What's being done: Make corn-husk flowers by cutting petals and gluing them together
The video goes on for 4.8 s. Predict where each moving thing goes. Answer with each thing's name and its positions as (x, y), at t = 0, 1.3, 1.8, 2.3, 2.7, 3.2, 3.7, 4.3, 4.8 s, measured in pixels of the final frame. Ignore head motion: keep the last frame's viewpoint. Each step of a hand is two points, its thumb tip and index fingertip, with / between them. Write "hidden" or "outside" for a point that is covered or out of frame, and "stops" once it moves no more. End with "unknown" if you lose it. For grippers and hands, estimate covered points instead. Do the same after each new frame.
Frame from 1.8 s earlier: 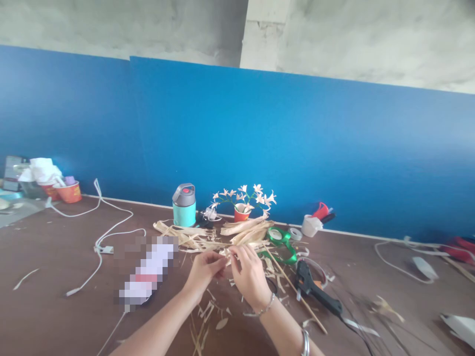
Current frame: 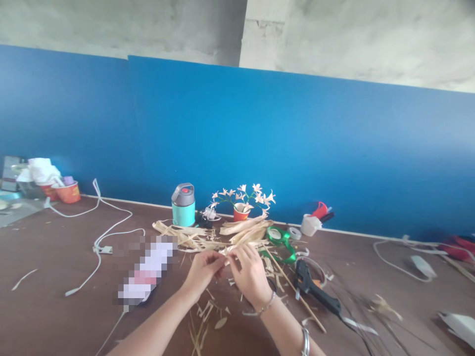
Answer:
small corn-husk flower: (226, 254) (218, 247) (222, 247) stops
cut corn-husk petal: (220, 322) (218, 323) (226, 253) (231, 250) (231, 250) (233, 250) (228, 252) (231, 250) (236, 248)
left hand: (228, 257)/(227, 266) (220, 248)/(220, 257) (223, 251)/(223, 258) (225, 252)/(227, 256) (224, 251)/(225, 254) (219, 249)/(220, 251) (223, 250)/(224, 254) stops
right hand: (232, 256)/(229, 261) (230, 324)/(219, 327) (230, 266)/(226, 265) (232, 250)/(233, 252) (235, 248)/(235, 252) (238, 249)/(237, 251) (233, 251)/(231, 255) (237, 248)/(240, 253) (242, 242)/(246, 250)

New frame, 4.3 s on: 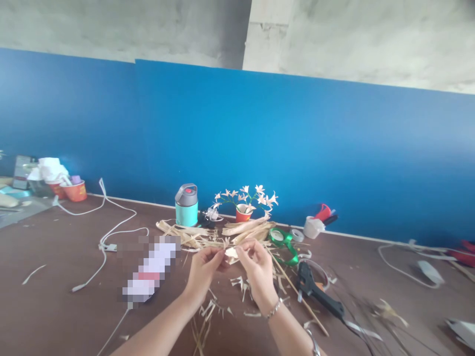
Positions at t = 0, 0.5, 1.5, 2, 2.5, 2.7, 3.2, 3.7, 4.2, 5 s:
right hand: (239, 249)/(242, 253) (245, 242)/(248, 250) (242, 244)/(246, 251) (237, 246)/(241, 253) (233, 251)/(235, 255) (235, 251)/(235, 255) (238, 255)/(236, 257) (238, 258)/(234, 259) (238, 257)/(235, 258) (236, 252)/(235, 254)

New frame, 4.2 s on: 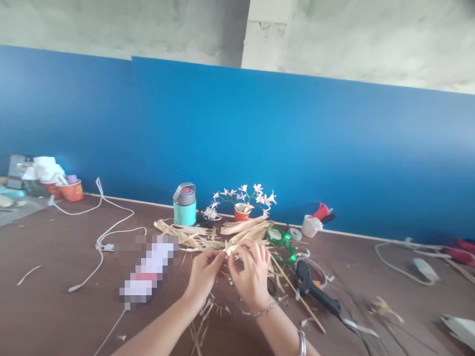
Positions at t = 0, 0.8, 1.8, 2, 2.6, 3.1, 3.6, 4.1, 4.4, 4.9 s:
right hand: (236, 256)/(233, 257) (234, 251)/(233, 253) (235, 252)/(234, 255) (235, 252)/(234, 254) (237, 254)/(233, 250) (238, 256)/(231, 252) (236, 254)/(233, 248) (235, 256)/(231, 251) (235, 256)/(232, 248) (234, 255)/(231, 247)

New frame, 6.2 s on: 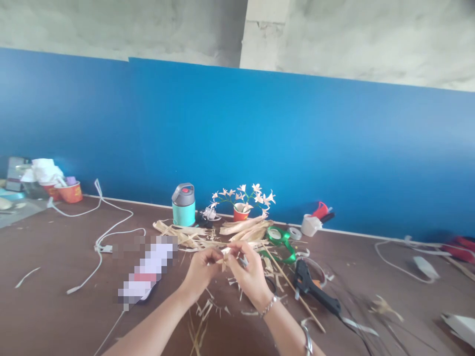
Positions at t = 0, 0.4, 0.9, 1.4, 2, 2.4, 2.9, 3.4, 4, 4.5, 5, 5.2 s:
left hand: (225, 264)/(222, 267) (224, 260)/(218, 264) (225, 258)/(218, 262) (222, 269)/(223, 271) (223, 276)/(224, 276) (222, 262)/(218, 266) (224, 260)/(218, 264) (227, 269)/(221, 270) (221, 256)/(216, 262) (225, 259)/(215, 266) stops
right hand: (231, 257)/(228, 249) (235, 248)/(232, 245) (230, 249)/(227, 254) (225, 260)/(228, 265) (224, 265)/(227, 264) (227, 255)/(228, 260) (225, 259)/(228, 265) (228, 257)/(231, 263) (225, 255)/(224, 259) (223, 258)/(226, 261) (225, 260)/(227, 264) (225, 259)/(227, 265)

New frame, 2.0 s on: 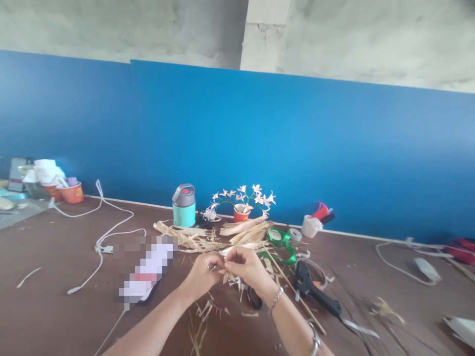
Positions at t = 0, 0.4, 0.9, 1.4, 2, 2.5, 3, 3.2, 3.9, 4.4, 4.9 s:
small corn-husk flower: (223, 263) (222, 257) (222, 256) (224, 261) (218, 254) (220, 255) (222, 257) (221, 256) (224, 254) (220, 252) (223, 256)
left hand: (223, 277)/(224, 277) (222, 262)/(218, 267) (224, 260)/(218, 265) (228, 269)/(221, 271) (222, 257)/(216, 263) (225, 260)/(216, 266) (225, 261)/(219, 267) (225, 262)/(218, 266) (221, 255)/(218, 258) (224, 259)/(221, 260) (227, 262)/(221, 266)
right hand: (224, 265)/(228, 265) (227, 256)/(228, 261) (225, 259)/(228, 266) (228, 258)/(232, 264) (225, 255)/(224, 260) (224, 259)/(226, 262) (226, 260)/(228, 265) (226, 259)/(228, 266) (236, 250)/(237, 263) (225, 260)/(227, 261) (226, 265)/(228, 265)

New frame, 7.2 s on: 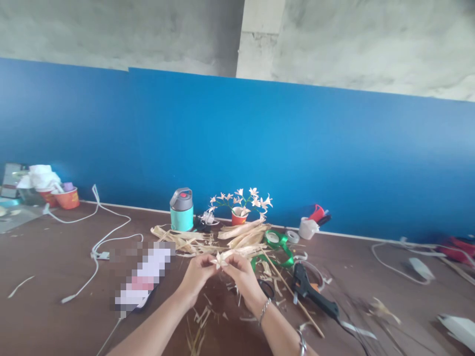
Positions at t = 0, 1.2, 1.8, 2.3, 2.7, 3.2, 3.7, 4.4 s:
left hand: (223, 266)/(217, 270) (223, 265)/(219, 266) (224, 267)/(218, 268) (223, 269)/(219, 271) (224, 268)/(225, 265) (224, 267)/(224, 263) (224, 264)/(224, 267) (224, 268)/(222, 269)

